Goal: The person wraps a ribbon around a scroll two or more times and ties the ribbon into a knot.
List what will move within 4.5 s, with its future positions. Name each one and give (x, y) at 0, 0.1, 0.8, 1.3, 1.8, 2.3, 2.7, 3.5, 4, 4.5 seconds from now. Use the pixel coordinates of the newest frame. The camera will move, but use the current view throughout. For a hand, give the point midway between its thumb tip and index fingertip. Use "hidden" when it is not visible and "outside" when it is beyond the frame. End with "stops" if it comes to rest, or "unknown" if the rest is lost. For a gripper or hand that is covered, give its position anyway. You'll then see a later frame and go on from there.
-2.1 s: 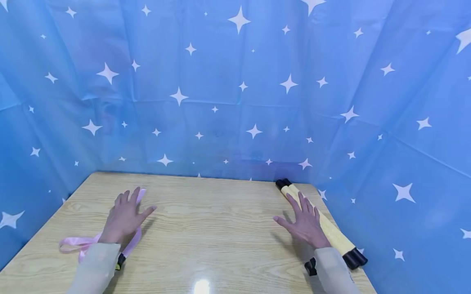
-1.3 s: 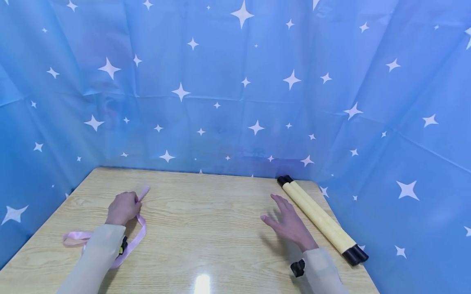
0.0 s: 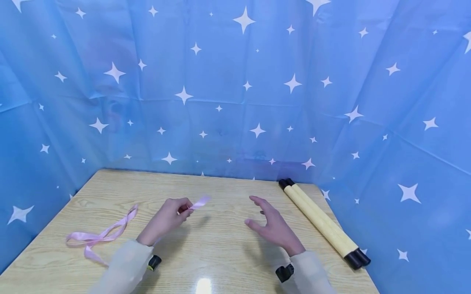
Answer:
pink satin ribbon: (96, 238) (96, 238) (101, 240) (106, 247) (202, 222) (207, 219) (206, 217) (209, 216) (210, 223) (211, 227)
left hand: (198, 213) (205, 216) (228, 237) (225, 237) (205, 228) (189, 221) (174, 220) (150, 215) (147, 221) (149, 224)
right hand: (253, 209) (249, 209) (230, 232) (239, 231) (259, 223) (274, 221) (286, 220) (302, 221) (309, 227) (307, 233)

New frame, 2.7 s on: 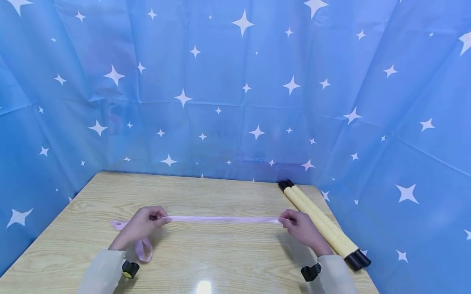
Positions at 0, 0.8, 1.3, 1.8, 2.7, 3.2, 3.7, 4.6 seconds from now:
pink satin ribbon: (206, 219) (209, 218) (210, 226) (211, 229) stops
left hand: (174, 222) (149, 218) (147, 224) stops
right hand: (286, 222) (302, 222) (309, 229) (307, 234) (312, 214) (316, 210) (316, 216) (318, 212)

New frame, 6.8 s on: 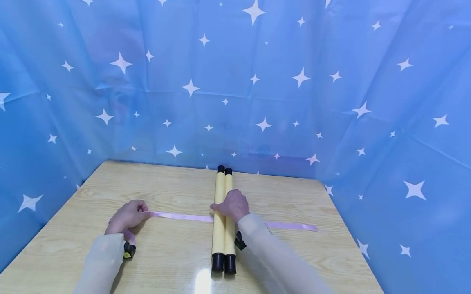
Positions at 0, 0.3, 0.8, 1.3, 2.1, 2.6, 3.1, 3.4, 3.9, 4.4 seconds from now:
left hand: (154, 215) (154, 214) (154, 215) (155, 215) (155, 215) (155, 215) (155, 215) (155, 215) (150, 212) (143, 209)
right hand: (224, 208) (219, 211) (221, 208) (233, 204) (266, 217) (271, 227) (277, 224) (282, 220) (294, 211) (312, 204)

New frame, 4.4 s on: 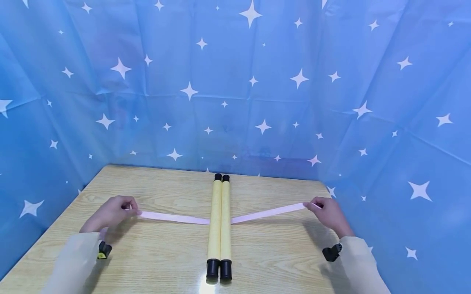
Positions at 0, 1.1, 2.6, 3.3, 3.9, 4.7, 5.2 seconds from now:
left hand: (143, 213) (95, 195) (153, 217) (158, 215) (170, 200) (200, 190) (218, 195)
right hand: (313, 206) (345, 202) (304, 222) (301, 223) (291, 205) (271, 186) (252, 183)

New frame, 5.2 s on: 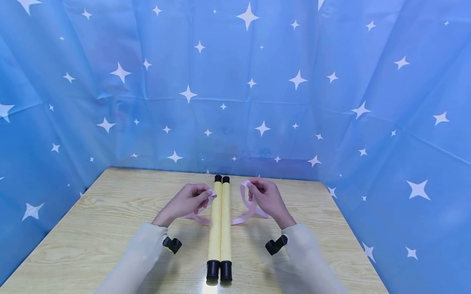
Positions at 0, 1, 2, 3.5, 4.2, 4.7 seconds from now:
pink satin ribbon: (209, 221) (222, 205) (222, 206) (225, 202) (226, 203) (228, 199)
left hand: (218, 197) (229, 202) (225, 197) (231, 195) stops
right hand: (252, 184) (228, 194) (232, 201) (233, 205) (235, 202) (236, 196)

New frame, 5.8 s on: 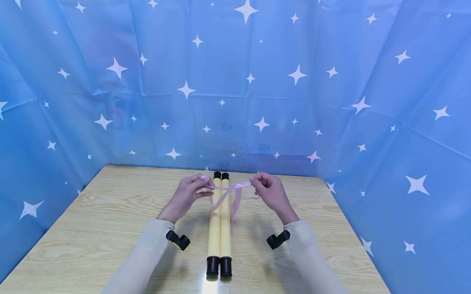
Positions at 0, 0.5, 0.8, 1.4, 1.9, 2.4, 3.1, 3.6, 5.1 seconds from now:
pink satin ribbon: (230, 189) (232, 191) (230, 191) (222, 200) (220, 212) stops
left hand: (215, 181) (197, 173) (185, 172) (162, 182) (149, 192) (144, 197) (140, 204) (137, 208) (162, 199)
right hand: (256, 182) (269, 184) (274, 188) (281, 197) (292, 202) (292, 205) (292, 212) (295, 213) (317, 216)

